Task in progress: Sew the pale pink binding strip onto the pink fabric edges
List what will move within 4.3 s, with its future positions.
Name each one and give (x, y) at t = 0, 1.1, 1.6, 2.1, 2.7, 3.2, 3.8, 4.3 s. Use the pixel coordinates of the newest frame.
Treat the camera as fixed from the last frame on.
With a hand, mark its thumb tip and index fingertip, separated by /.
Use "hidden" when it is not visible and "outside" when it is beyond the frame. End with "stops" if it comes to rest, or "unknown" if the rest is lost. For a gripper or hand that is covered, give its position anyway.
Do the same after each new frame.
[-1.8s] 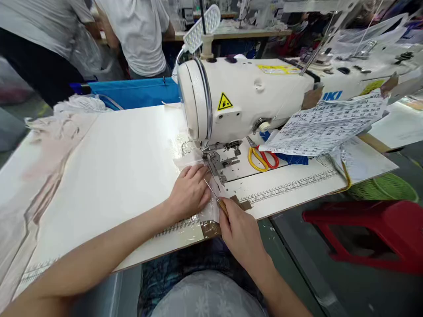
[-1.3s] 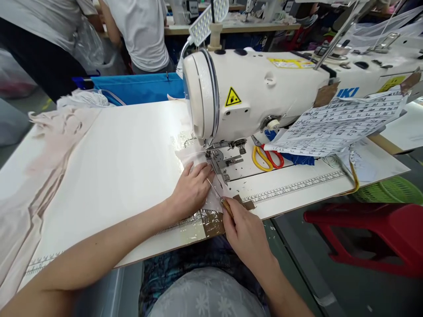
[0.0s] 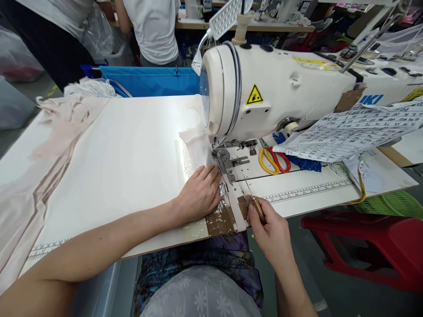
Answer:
wooden-handled awl: (256, 205) (225, 200) (219, 180) (220, 176) (236, 186) (239, 199) (119, 178) (106, 148)
pale pink fabric piece: (198, 148) (193, 135) (194, 135) (193, 132) (203, 132) (170, 139) outside (37, 205)
left hand: (221, 190)/(221, 175) (215, 178)/(216, 168) (212, 176)/(216, 168) (206, 168)/(213, 162) (204, 113)/(197, 108) (117, 90)/(136, 95) outside/(49, 310) outside
right hand: (252, 206)/(245, 201) (221, 195)/(215, 191) (217, 190)/(213, 185) (217, 187)/(215, 179) (237, 198)/(236, 184) (234, 203)/(231, 197) (129, 188)/(99, 178) (104, 157)/(106, 161)

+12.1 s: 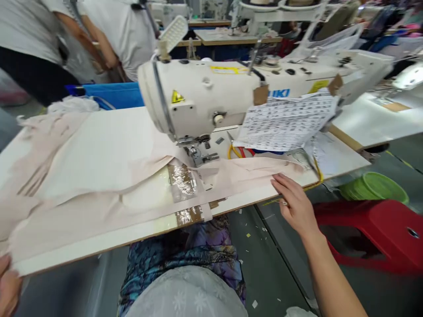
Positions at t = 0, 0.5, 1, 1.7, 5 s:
wooden-handled awl: (284, 203) (291, 192) (282, 185) (279, 202) (180, 214)
pale pink fabric piece: (159, 204) (137, 205) (122, 211) (119, 209) (156, 113)
pale pink binding strip: (206, 210) (206, 210) (206, 210) (206, 210) (191, 233)
right hand: (280, 196)/(271, 181) (287, 184)/(281, 169) (274, 181)/(274, 169) (272, 198)/(267, 185) (154, 219)/(156, 215)

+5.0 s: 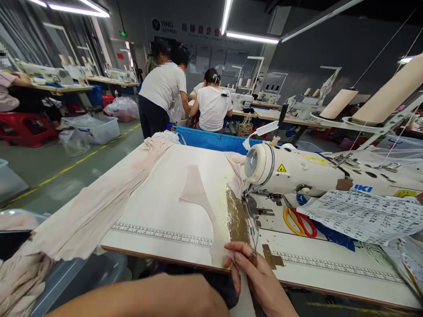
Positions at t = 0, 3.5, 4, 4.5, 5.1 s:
wooden-handled awl: (254, 257) hidden hidden hidden (294, 295)
pale pink fabric piece: (213, 216) (247, 257) (248, 250) (258, 253) (258, 250)
pale pink binding strip: (252, 286) hidden hidden hidden (259, 250)
left hand: outside (247, 224)/(248, 214) (248, 227)/(249, 216) stops

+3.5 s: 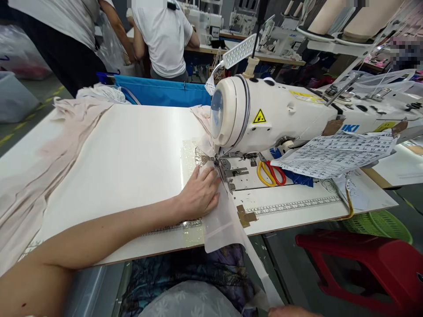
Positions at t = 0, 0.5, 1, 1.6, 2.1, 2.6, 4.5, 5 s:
wooden-handled awl: hidden hidden hidden (267, 259) (260, 244) (260, 260) hidden (241, 246)
pale pink fabric piece: (221, 225) (222, 218) (232, 219) (231, 219) (227, 206) (225, 210) (226, 205) (223, 202)
left hand: (219, 193)/(221, 180) (220, 195)/(222, 183) (223, 197)/(222, 182) (224, 194)/(221, 179) (218, 182)/(215, 175) (215, 182)/(215, 175) (209, 177)/(217, 174) (211, 168)/(213, 171)

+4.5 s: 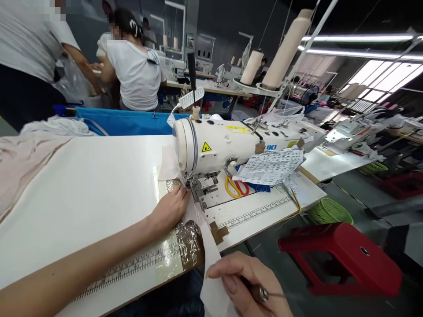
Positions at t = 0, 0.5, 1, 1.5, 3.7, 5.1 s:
wooden-handled awl: hidden (212, 262) (202, 210) (198, 205) (239, 283) (216, 233)
pale pink fabric piece: (200, 225) (194, 223) (190, 227) (189, 224) (212, 259) (196, 249)
pale pink binding strip: hidden (205, 225) hidden hidden (208, 233) (205, 216)
left hand: (181, 200)/(189, 195) (182, 191)/(184, 193) (187, 190)/(183, 194) (187, 191)/(184, 193) (186, 208)/(193, 198) (183, 199)/(191, 194)

